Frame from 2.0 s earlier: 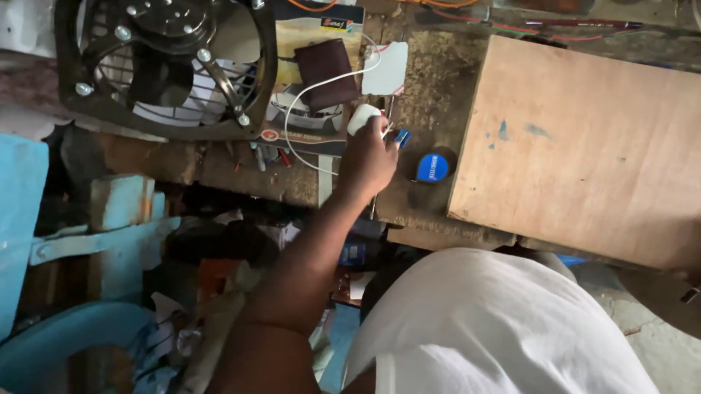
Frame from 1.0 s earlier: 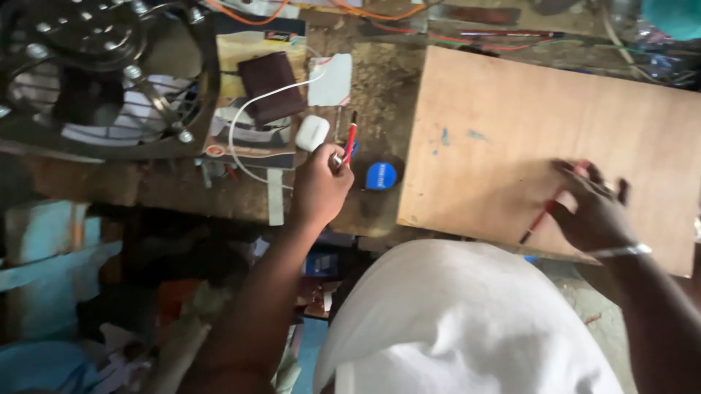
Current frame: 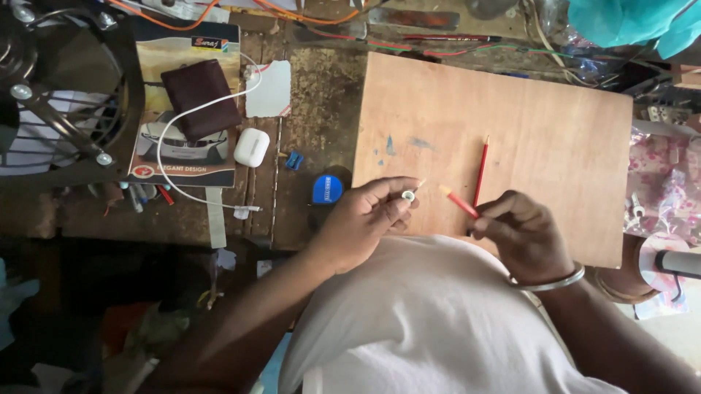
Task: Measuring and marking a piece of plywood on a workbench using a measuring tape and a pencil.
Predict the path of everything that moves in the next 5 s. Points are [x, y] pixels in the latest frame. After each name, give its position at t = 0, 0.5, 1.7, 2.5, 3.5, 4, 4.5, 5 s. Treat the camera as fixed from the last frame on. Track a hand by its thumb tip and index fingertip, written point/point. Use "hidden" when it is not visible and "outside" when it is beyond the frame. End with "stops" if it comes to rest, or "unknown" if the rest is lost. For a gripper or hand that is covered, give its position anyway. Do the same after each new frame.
short red pencil: [464, 207] [441, 211] [438, 218] [445, 226] [445, 228] [445, 227] [451, 231] [469, 238]
metal drawing compass: [409, 196] [398, 195] [426, 210] [434, 217] [432, 220] [432, 218] [441, 226] [460, 233]
left hand: [404, 202]/[417, 188] [399, 189]/[411, 174] [423, 195]/[439, 183] [440, 214]/[444, 211] [435, 212]/[432, 219] [431, 207]/[430, 216] [447, 220]/[433, 231] [470, 233]/[460, 239]
right hand: [484, 221]/[488, 219] [457, 229]/[457, 221] [445, 236]/[439, 225] [438, 250]/[452, 245] [442, 246]/[451, 249] [441, 250]/[458, 248] [448, 247]/[455, 246] [480, 220]/[481, 230]

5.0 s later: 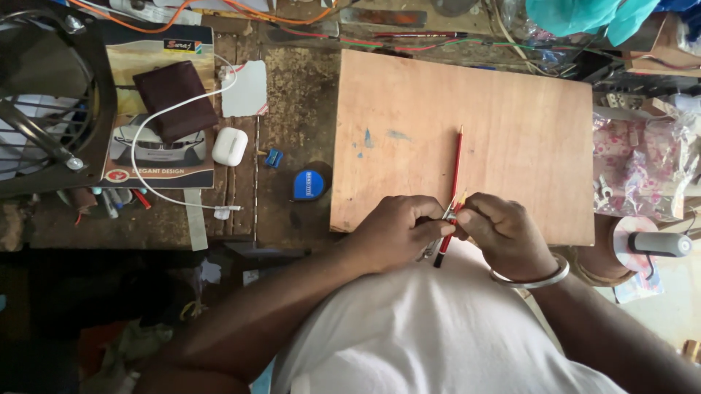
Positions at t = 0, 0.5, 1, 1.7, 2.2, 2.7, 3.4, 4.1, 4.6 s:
short red pencil: [450, 232] [453, 229] [454, 223] [452, 217] [446, 217] [448, 216] [444, 216] [437, 206] [428, 208]
metal drawing compass: [441, 228] [443, 229] [444, 224] [442, 223] [437, 220] [439, 221] [435, 220] [435, 206] [435, 205]
left hand: [451, 227]/[441, 233] [453, 231]/[450, 231] [451, 228]/[451, 224] [449, 224]/[439, 226] [445, 220]/[433, 222] [446, 217]/[431, 221] [443, 211]/[427, 218] [433, 201]/[438, 200] [424, 188]/[419, 205]
right hand: [460, 214]/[461, 223] [458, 218]/[466, 225] [457, 212]/[459, 226] [449, 210]/[457, 205] [448, 199]/[455, 204] [447, 204]/[456, 210] [444, 203]/[452, 209] [449, 214]/[431, 215] [436, 217]/[438, 223]

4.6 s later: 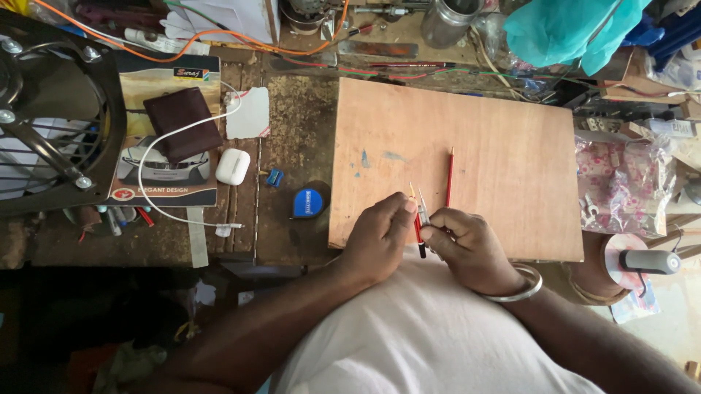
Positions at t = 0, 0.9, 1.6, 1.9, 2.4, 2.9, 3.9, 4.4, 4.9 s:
short red pencil: [417, 222] [414, 226] [418, 227] [423, 225] [407, 204] [426, 177] [482, 156] [478, 158] [476, 157]
long red pencil: [448, 190] [448, 190] [448, 190] [448, 190] [448, 198] [445, 209] [442, 227] stops
metal drawing compass: [424, 219] [421, 221] [426, 228] [437, 245] [417, 193] [437, 171] [495, 155] [490, 159] [488, 159]
left hand: [413, 203]/[409, 220] [410, 205]/[409, 224] [412, 204]/[408, 211] [414, 221]/[427, 202] [416, 216]/[409, 210] [433, 193]/[431, 195] [482, 161]/[472, 168] [478, 164]/[467, 164] [477, 163]/[466, 163]
right hand: [425, 231]/[428, 237] [420, 234]/[427, 240] [425, 234]/[427, 239] [436, 226]/[427, 224] [445, 197]/[452, 180] [438, 219]/[437, 200] [482, 174]/[481, 169] stops

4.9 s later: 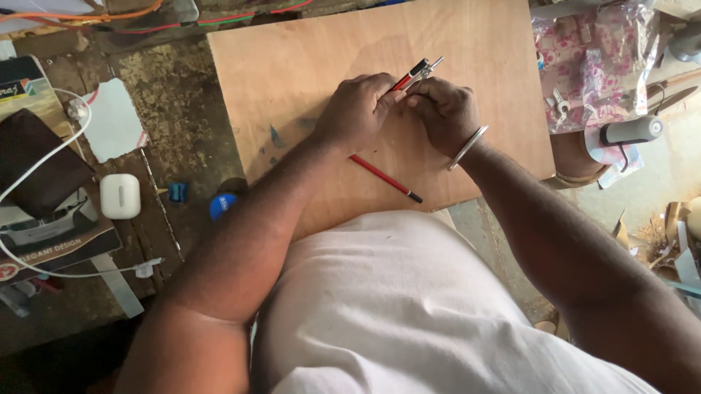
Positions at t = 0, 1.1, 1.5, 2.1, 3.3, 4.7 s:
short red pencil: [402, 83] [404, 86] [403, 86] [399, 90] [402, 100] [395, 96]
metal drawing compass: [416, 81] [418, 82] [418, 82] [415, 86] [415, 103] [412, 104]
left hand: [403, 93]/[391, 94] [403, 96]/[392, 98] [403, 96]/[392, 98] [401, 99]/[394, 97] [396, 105]/[394, 98] [387, 104]/[391, 92]
right hand: [411, 100]/[408, 98] [411, 101]/[410, 100] [411, 101]/[408, 100] [412, 104]/[409, 100] [419, 98]/[432, 94] [416, 100]/[422, 97]

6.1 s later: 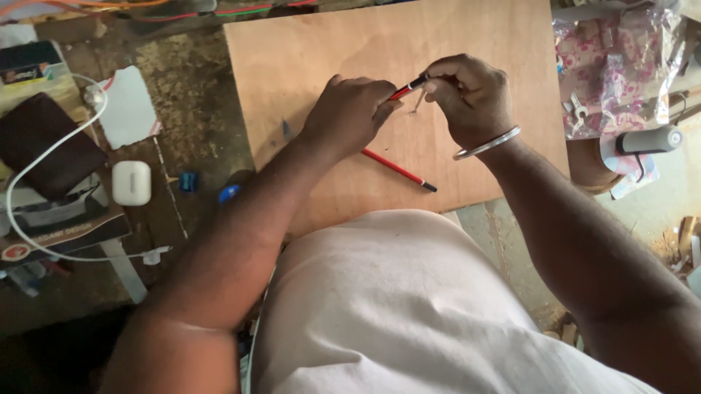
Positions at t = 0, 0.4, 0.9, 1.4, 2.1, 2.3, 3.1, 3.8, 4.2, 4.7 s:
short red pencil: [399, 94] [400, 95] [393, 101] [391, 102] [391, 103] [390, 102] [389, 103] [388, 111] [391, 108] [429, 107]
left hand: [396, 102]/[386, 102] [397, 103]/[386, 108] [389, 110]/[379, 111] [388, 111]/[378, 111] [386, 112]/[377, 113] [386, 112]/[377, 111] [385, 114]/[375, 111] [381, 118]/[375, 114] [381, 114]/[374, 113] [425, 101]/[434, 98]
right hand: [427, 83]/[430, 76] [429, 87]/[428, 83] [422, 94]/[421, 91] [419, 96]/[420, 93] [418, 97]/[419, 94] [419, 97]/[418, 93] [420, 99]/[418, 93] [417, 100]/[418, 95] [421, 98]/[420, 94] [459, 72]/[451, 71]

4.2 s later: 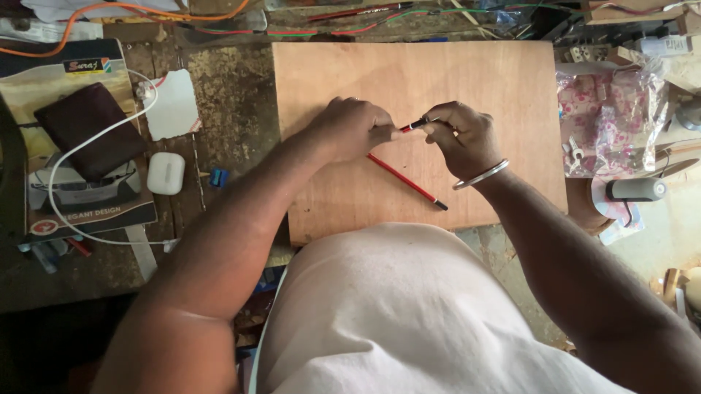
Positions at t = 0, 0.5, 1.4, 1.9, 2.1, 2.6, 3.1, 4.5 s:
short red pencil: [403, 129] [436, 132] [491, 125] [490, 126] [490, 123] [491, 129] [491, 126] [468, 100]
metal drawing compass: [425, 125] [437, 127] [477, 122] [477, 122] [478, 121] [478, 122] [479, 118] [459, 101]
left hand: [395, 133]/[387, 132] [433, 127]/[441, 125] [455, 125]/[447, 128] [449, 125]/[449, 128] [449, 125]/[449, 129] [447, 124]/[449, 128] [446, 124]/[448, 128] [440, 130]/[436, 127]
right hand: [430, 122]/[430, 119] [465, 104]/[457, 103] [494, 130]/[494, 123] [491, 133]/[492, 129] [490, 131]/[489, 127] [490, 136]/[492, 133] [490, 130]/[491, 128] [462, 114]/[470, 116]

